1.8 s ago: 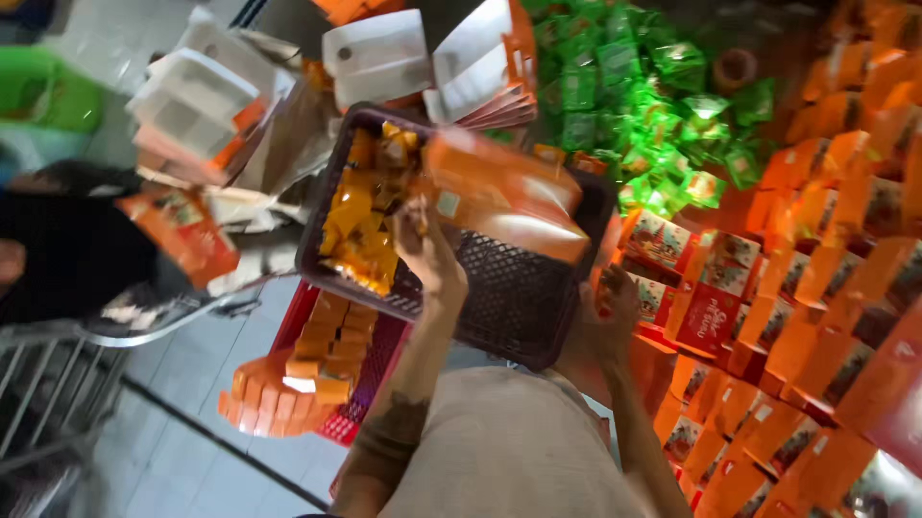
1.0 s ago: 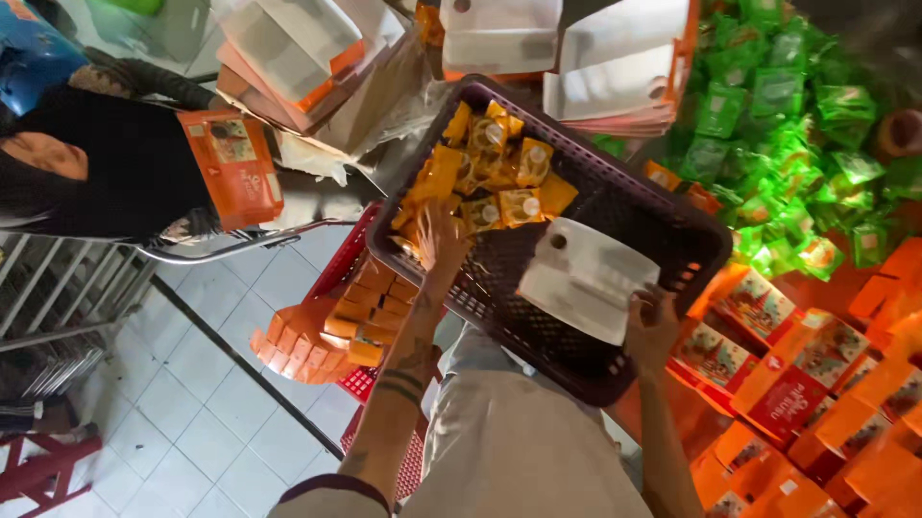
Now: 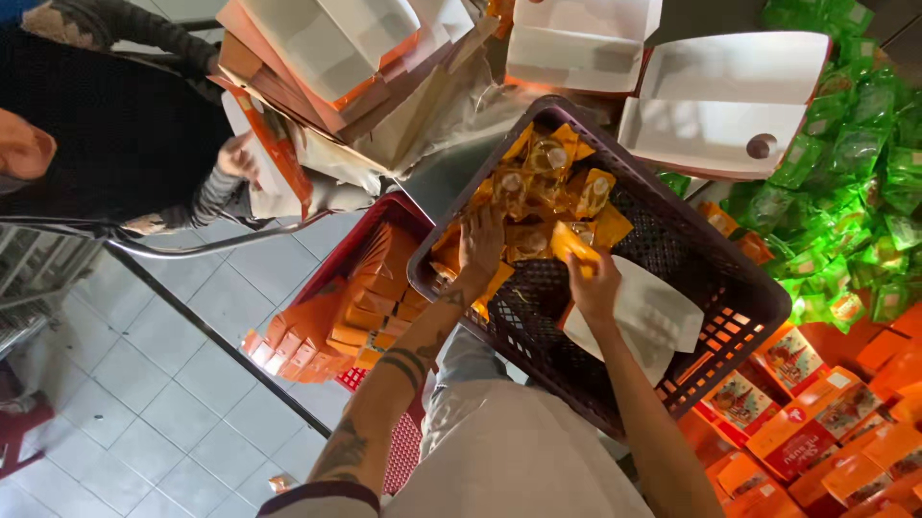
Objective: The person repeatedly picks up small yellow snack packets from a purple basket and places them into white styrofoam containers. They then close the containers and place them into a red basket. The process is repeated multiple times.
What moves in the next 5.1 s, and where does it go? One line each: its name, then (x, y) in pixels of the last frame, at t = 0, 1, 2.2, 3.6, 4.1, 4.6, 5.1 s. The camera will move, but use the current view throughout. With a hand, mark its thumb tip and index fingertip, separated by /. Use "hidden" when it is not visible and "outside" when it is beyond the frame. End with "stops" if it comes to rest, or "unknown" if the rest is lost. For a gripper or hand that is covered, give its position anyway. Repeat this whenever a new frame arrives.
bunch of yellow snack packets: (575, 248) (454, 262) (623, 344) (583, 335) stops
bunch of yellow snack packets: hidden hidden hidden (520, 281) (572, 286) (530, 295) (498, 289)
left hand: (497, 226)/(492, 209) (481, 272)/(476, 260) (622, 322)/(578, 304) (486, 282)/(481, 262) (547, 269)/(538, 270) (516, 271)/(525, 278) (506, 284)/(506, 281)
right hand: (566, 255)/(580, 250) (502, 211)/(524, 218) (624, 343)/(628, 344) (508, 280)/(526, 278) (604, 289)/(599, 290) (534, 327)/(549, 308) (568, 191)/(628, 179)

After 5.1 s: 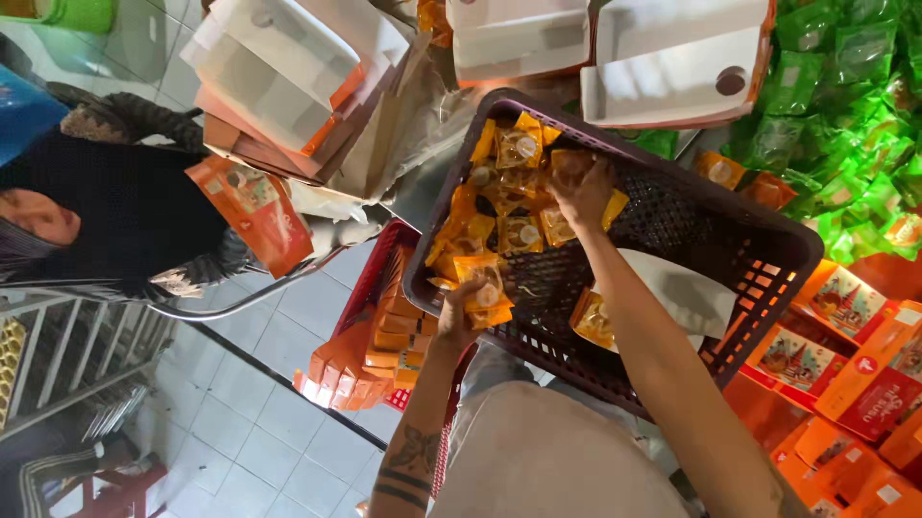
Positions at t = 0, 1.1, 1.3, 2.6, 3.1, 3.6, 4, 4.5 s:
bunch of yellow snack packets: (483, 289) (633, 362) (675, 349) (633, 333) stops
bunch of yellow snack packets: hidden hidden hidden (565, 224) (524, 242) (504, 246) (485, 234) (602, 315)
left hand: (493, 282)/(497, 279) (654, 338)/(649, 331) (631, 325)/(580, 307) (585, 215)/(539, 189) (527, 243)/(505, 237) (500, 241)/(505, 230) (473, 232)/(488, 219) (584, 303)/(593, 298)
right hand: (542, 175)/(602, 149) (635, 363)/(652, 351) (676, 340)/(672, 346) (588, 226)/(615, 182) (560, 199)/(578, 173) (512, 161)/(542, 149) (557, 199)/(577, 186) (626, 316)/(642, 303)

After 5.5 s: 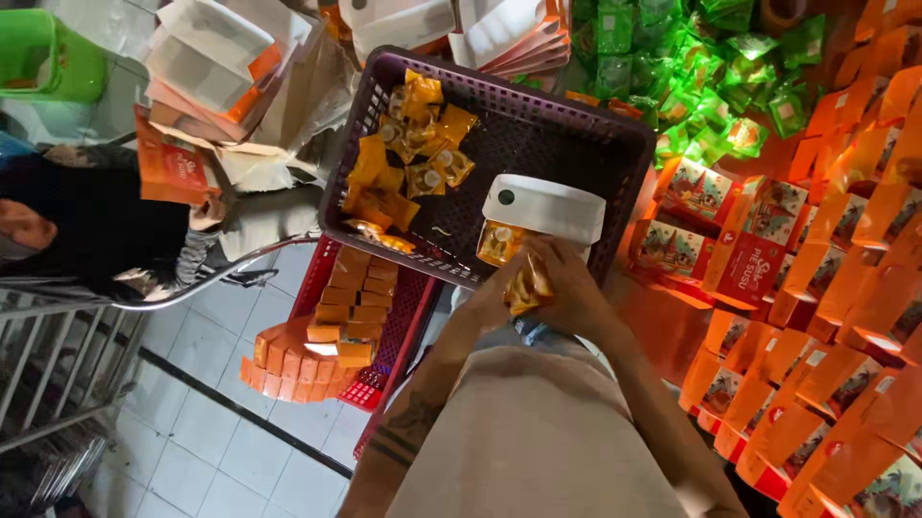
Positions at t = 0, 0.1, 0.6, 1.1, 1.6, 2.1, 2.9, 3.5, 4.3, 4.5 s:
orange pie box with white interior: (542, 220) (542, 220) (542, 220) (542, 220) (542, 220) (538, 221) (524, 225) (522, 215) stops
bunch of yellow snack packets: (527, 285) (518, 279) (480, 220) (484, 200) (466, 181) (502, 207) (493, 200) (496, 187) stops
left hand: (524, 253)/(528, 252) (533, 254)/(536, 259) (477, 226)/(480, 227) (469, 266)/(482, 248) (460, 263)/(468, 261) (472, 253)/(485, 248) (465, 252)/(472, 232) (469, 263)/(490, 246) (476, 261)/(504, 237) (469, 254)/(491, 226)
right hand: (527, 320)/(523, 253) (525, 326)/(519, 256) (490, 243)/(498, 252) (499, 227)/(527, 244) (471, 218)/(505, 240) (558, 247)/(592, 252) (533, 257)/(554, 268) (539, 271)/(561, 235) (531, 255)/(563, 233) (536, 268)/(565, 239)

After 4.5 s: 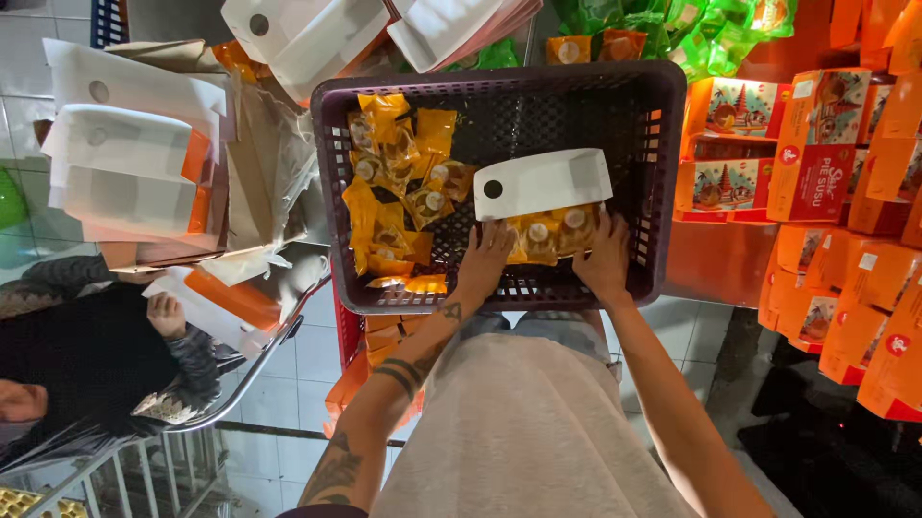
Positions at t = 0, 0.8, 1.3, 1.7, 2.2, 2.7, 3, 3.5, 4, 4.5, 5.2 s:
orange pie box with white interior: (543, 207) (543, 205) (543, 201) (539, 200) (533, 197) (535, 209) (541, 237) (541, 236) (760, 148) (778, 137) (759, 150)
left hand: (504, 265)/(518, 230) (507, 282)/(527, 243) (488, 215)/(478, 173) (466, 200)/(473, 167) (466, 202)/(480, 172) (515, 239)/(512, 179) (520, 264)/(530, 207) (515, 261)/(531, 203) (552, 260)/(503, 238) (622, 299)/(601, 256) (555, 34)/outside
right hand: (582, 256)/(604, 215) (548, 241)/(541, 211) (600, 186)/(606, 153) (608, 202)/(605, 160) (607, 198)/(598, 179) (558, 249)/(572, 189) (565, 269)/(575, 210) (572, 269)/(570, 215) (717, 196)/(798, 160) (727, 183)/(783, 140) (692, 289)/(746, 270)

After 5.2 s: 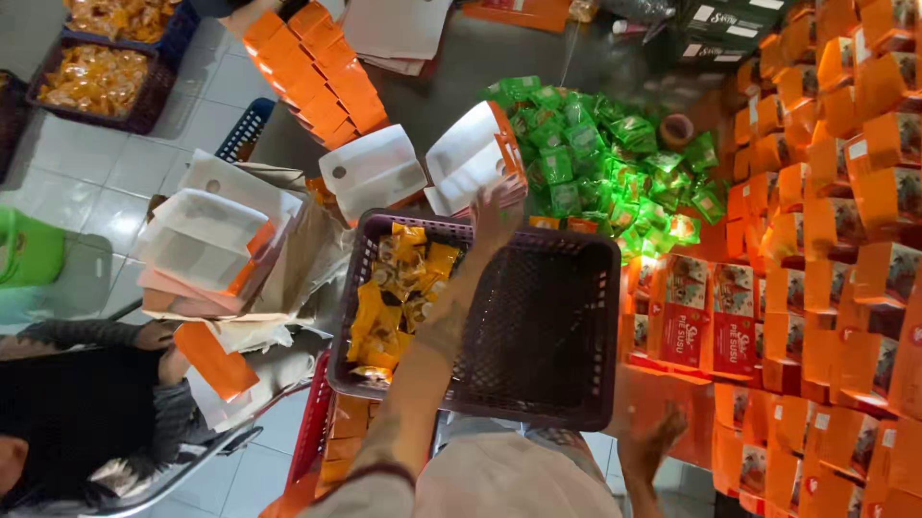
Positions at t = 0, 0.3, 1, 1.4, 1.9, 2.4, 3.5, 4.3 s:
orange pie box with white interior: (473, 155) (469, 149) (536, 301) stops
bunch of yellow snack packets: hidden hidden hidden hidden (370, 352) (353, 348) (480, 337) (589, 383)
left hand: (529, 202)/(515, 175) (527, 154)/(518, 151) (465, 276)/(453, 286) (461, 357)/(462, 353) (383, 360)/(375, 359) (339, 386)/(334, 382) (482, 343)/(469, 328) (602, 399)/(587, 366)
right hand: (632, 411)/(674, 400) (640, 452)/(678, 456) (650, 341)/(675, 323) (592, 335)/(599, 317) (464, 364)/(462, 357) (336, 344)/(356, 332) (527, 316)/(518, 308) (605, 355)/(588, 358)

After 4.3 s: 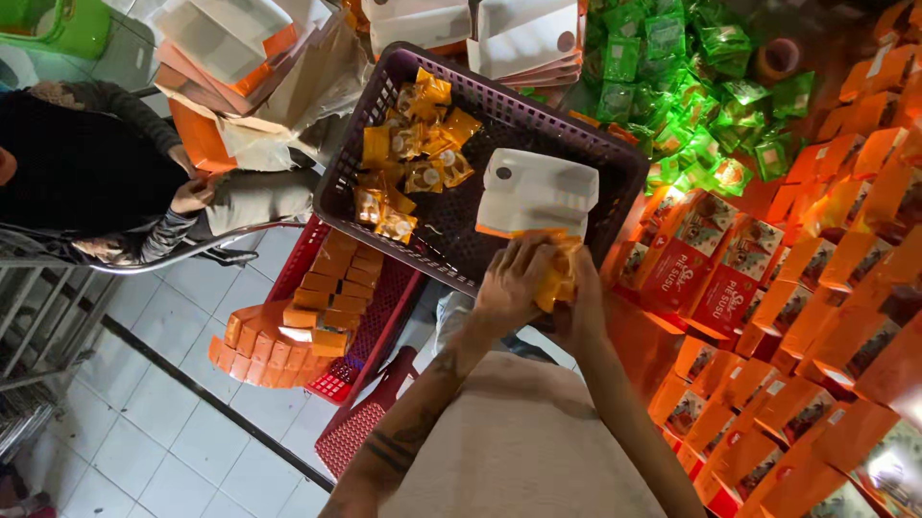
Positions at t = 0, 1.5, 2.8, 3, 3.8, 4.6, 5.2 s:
bunch of yellow snack packets: (553, 270) (569, 270) (531, 214) (501, 206) (500, 207) (500, 207) (513, 218)
bunch of yellow snack packets: hidden hidden hidden hidden (413, 179) (433, 186) (556, 241)
left hand: (562, 296)/(557, 255) (558, 254)/(568, 262) (505, 207)/(476, 213) (507, 192)/(489, 196) (383, 199)/(381, 216) (400, 169)/(406, 176) (527, 215)/(509, 198)
right hand: (579, 248)/(562, 249) (578, 338)/(613, 225) (516, 204)/(530, 209) (491, 217)/(505, 228) (433, 162)/(448, 166) (442, 189)/(458, 185) (547, 235)/(563, 242)

